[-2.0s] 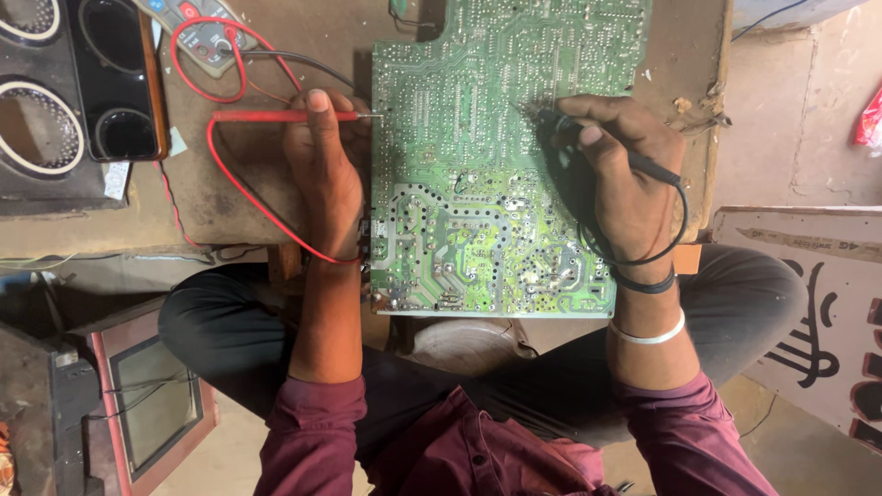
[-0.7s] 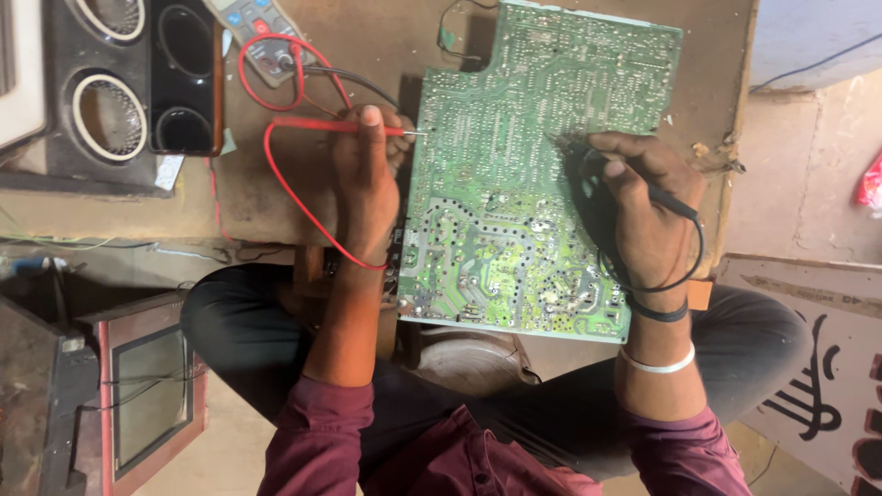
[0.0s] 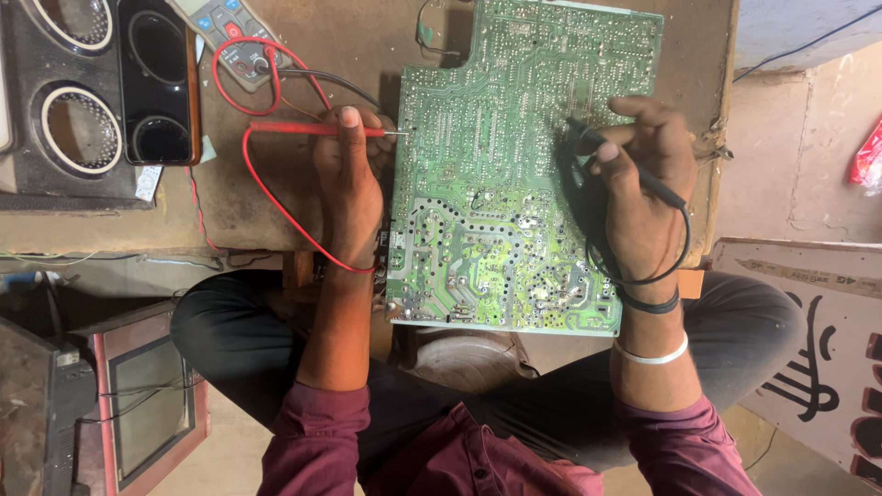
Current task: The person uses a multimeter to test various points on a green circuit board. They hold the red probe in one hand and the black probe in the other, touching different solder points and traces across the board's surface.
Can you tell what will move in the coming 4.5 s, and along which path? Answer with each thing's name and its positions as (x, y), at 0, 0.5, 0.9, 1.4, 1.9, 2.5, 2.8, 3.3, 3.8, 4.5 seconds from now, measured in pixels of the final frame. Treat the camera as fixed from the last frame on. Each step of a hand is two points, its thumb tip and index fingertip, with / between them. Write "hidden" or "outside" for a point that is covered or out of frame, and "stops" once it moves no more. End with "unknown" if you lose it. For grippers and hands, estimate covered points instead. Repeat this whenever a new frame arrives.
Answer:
black multimeter probe: (623, 163) (608, 134) (606, 139) (614, 160) (615, 160) (612, 161) (606, 157) stops
right hand: (604, 143)/(611, 123) (617, 134)/(603, 118) (618, 140)/(597, 133) (607, 143)/(609, 131) (613, 150)/(595, 134) (610, 154)/(598, 138) (603, 152)/(592, 138) stops

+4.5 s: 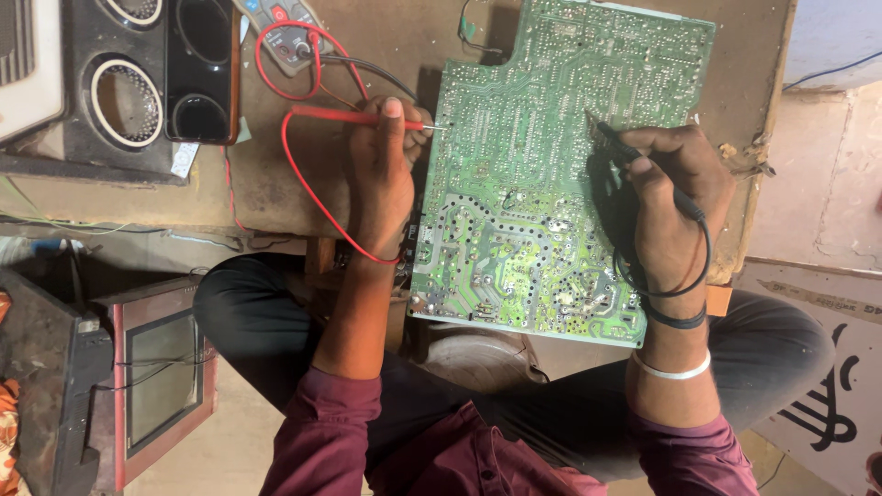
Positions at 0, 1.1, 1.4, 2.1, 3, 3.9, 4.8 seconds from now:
red multimeter probe: (361, 117) (363, 119) (362, 120) (362, 119) (362, 121) (362, 119) (339, 121)
black multimeter probe: (645, 167) (619, 177) (610, 186) (611, 191) (605, 165) (610, 168) (633, 193)
left hand: (388, 104)/(412, 122) (388, 108)/(412, 125) (389, 108)/(413, 126) (388, 107)/(413, 128) (388, 107)/(412, 126) (390, 103)/(414, 125) (363, 103)/(380, 132)
right hand: (644, 165)/(632, 145) (612, 176)/(618, 156) (601, 192)/(602, 171) (606, 195)/(602, 179) (596, 174)/(603, 151) (594, 177)/(601, 154) (616, 206)/(619, 172)

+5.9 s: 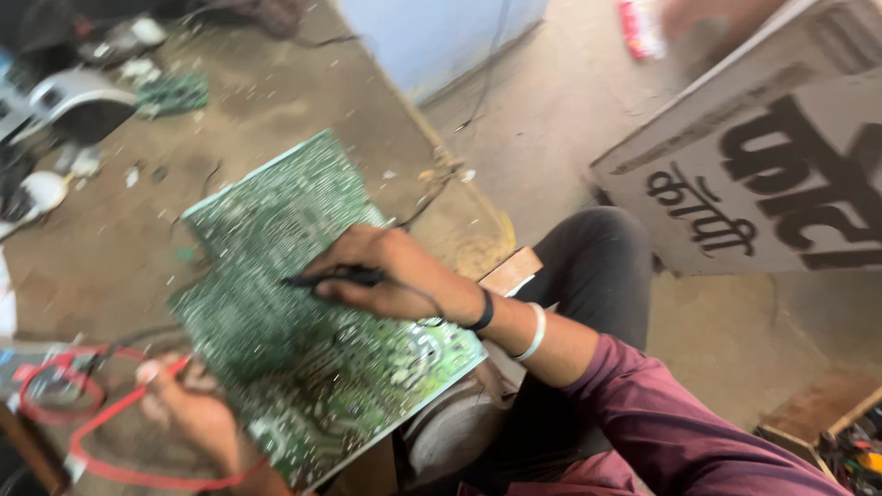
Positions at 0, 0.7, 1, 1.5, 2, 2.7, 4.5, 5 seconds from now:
black multimeter probe: (331, 277) (316, 273) (314, 276) (311, 287) (311, 282) (321, 260) (377, 275) (355, 280)
left hand: (141, 370)/(174, 361) (137, 376)/(185, 363) (141, 376)/(186, 358) (145, 375)/(191, 358) stops
right hand: (325, 296)/(307, 276) (311, 280)/(306, 265) (311, 283)/(302, 268) (309, 292)/(299, 277) (311, 289)/(300, 277) (318, 259)/(301, 238) (353, 286)/(334, 277) (337, 300)/(315, 281)

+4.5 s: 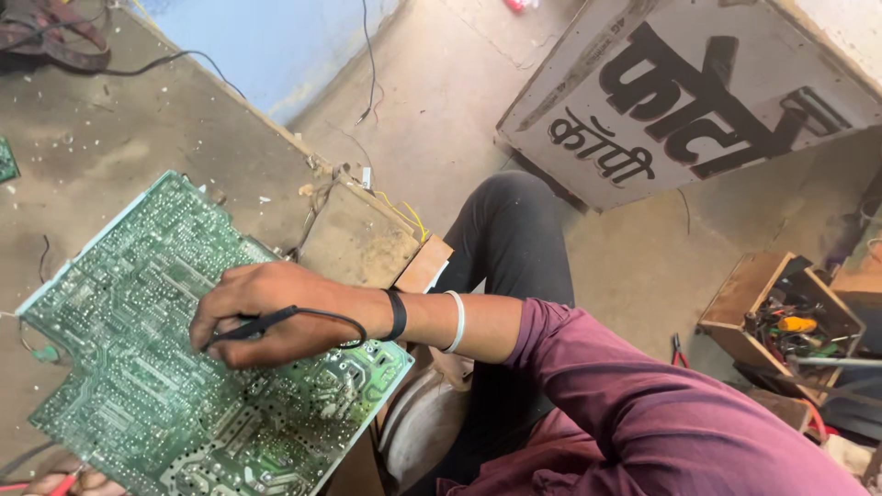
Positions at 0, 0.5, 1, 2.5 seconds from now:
black multimeter probe: (248, 328) (225, 342) (218, 325) (210, 354)
right hand: (223, 350)/(195, 348) (211, 370)/(175, 360) (188, 352)/(182, 346) (205, 369)/(196, 361)

